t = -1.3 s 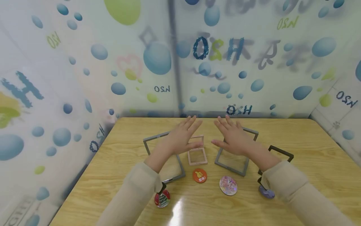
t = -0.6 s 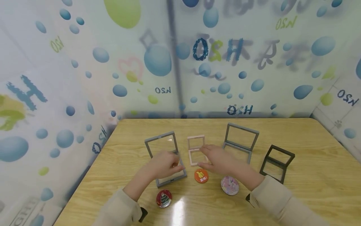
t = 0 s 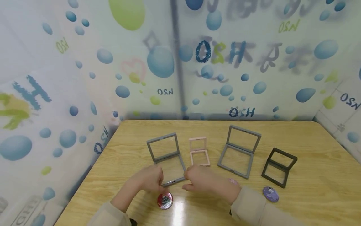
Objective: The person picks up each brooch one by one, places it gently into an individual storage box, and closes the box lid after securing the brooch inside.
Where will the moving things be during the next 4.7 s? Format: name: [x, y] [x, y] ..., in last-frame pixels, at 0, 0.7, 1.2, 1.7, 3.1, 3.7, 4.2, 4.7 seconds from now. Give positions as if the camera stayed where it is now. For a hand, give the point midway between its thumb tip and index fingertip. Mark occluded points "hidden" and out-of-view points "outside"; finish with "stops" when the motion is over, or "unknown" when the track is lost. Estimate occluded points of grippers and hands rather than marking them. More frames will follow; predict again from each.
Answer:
red Christmas tree brooch: [165, 200] [165, 200] [168, 201] [168, 201] [169, 176] [169, 168] stops
left hand: [158, 191] [154, 203] [157, 204] [159, 204] [162, 178] [162, 168] stops
right hand: [183, 185] [175, 200] [173, 201] [172, 202] [171, 177] [171, 170] stops

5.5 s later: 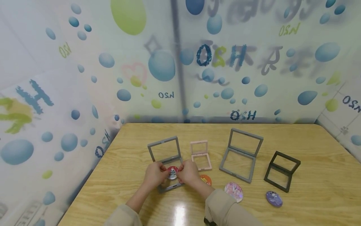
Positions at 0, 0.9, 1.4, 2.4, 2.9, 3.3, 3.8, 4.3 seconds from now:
large gray hinged display box: [168, 164] [168, 165] [168, 165] [171, 173] stops
left hand: [165, 173] [147, 150] [149, 151] [155, 170] [158, 175] [160, 177] [163, 178] [166, 171]
right hand: [175, 174] [182, 183] stops

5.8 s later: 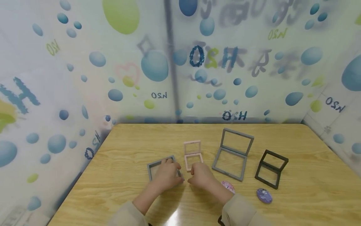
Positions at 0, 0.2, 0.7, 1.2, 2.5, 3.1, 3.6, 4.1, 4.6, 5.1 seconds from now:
orange cartoon brooch: hidden [198, 181] [198, 181] [197, 180] [194, 161] stops
left hand: [179, 175] [186, 177] [189, 185] [189, 185] [186, 161] [187, 162] [187, 161] [188, 161] [188, 162] [184, 159]
right hand: [188, 180] [197, 178] [202, 182] [199, 182] [195, 162] stops

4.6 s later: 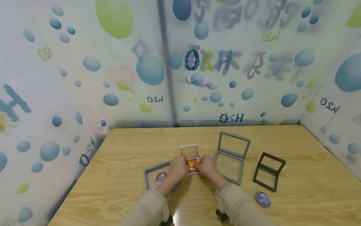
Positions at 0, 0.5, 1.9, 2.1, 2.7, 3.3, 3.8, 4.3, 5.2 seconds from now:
left hand: [185, 166] [181, 163] [183, 158] [184, 162] [188, 166] [188, 167] [187, 168] [188, 169] [208, 186]
right hand: [193, 167] [195, 168] [194, 170] [194, 171] [194, 170] [195, 171] [195, 171] [195, 170] [214, 176]

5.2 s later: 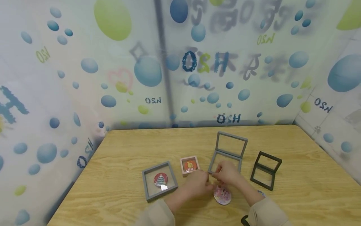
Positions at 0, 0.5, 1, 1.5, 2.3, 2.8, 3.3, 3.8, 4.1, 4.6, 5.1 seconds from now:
pink illustrated brooch: [222, 195] [222, 195] [222, 195] [221, 191] [222, 171] [224, 164] stops
left hand: [206, 186] [213, 196] [211, 197] [212, 191] [213, 169] [215, 161] [215, 161] [215, 162] [215, 164] [215, 166] [214, 168]
right hand: [212, 176] [227, 194] [225, 196] [225, 193] [225, 176] [227, 169] stops

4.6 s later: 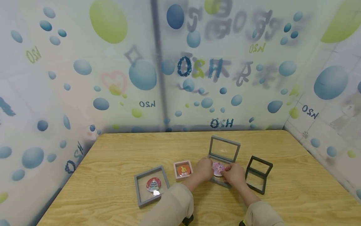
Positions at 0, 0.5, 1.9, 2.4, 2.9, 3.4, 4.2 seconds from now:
large gray hinged display box: [221, 161] [221, 161] [221, 161] [221, 163] [220, 167] [219, 170] [219, 170]
left hand: [208, 170] [208, 172] [209, 142] [208, 144] [209, 151] [211, 158] [206, 164]
right hand: [221, 173] [221, 173] [225, 180] [224, 182] stops

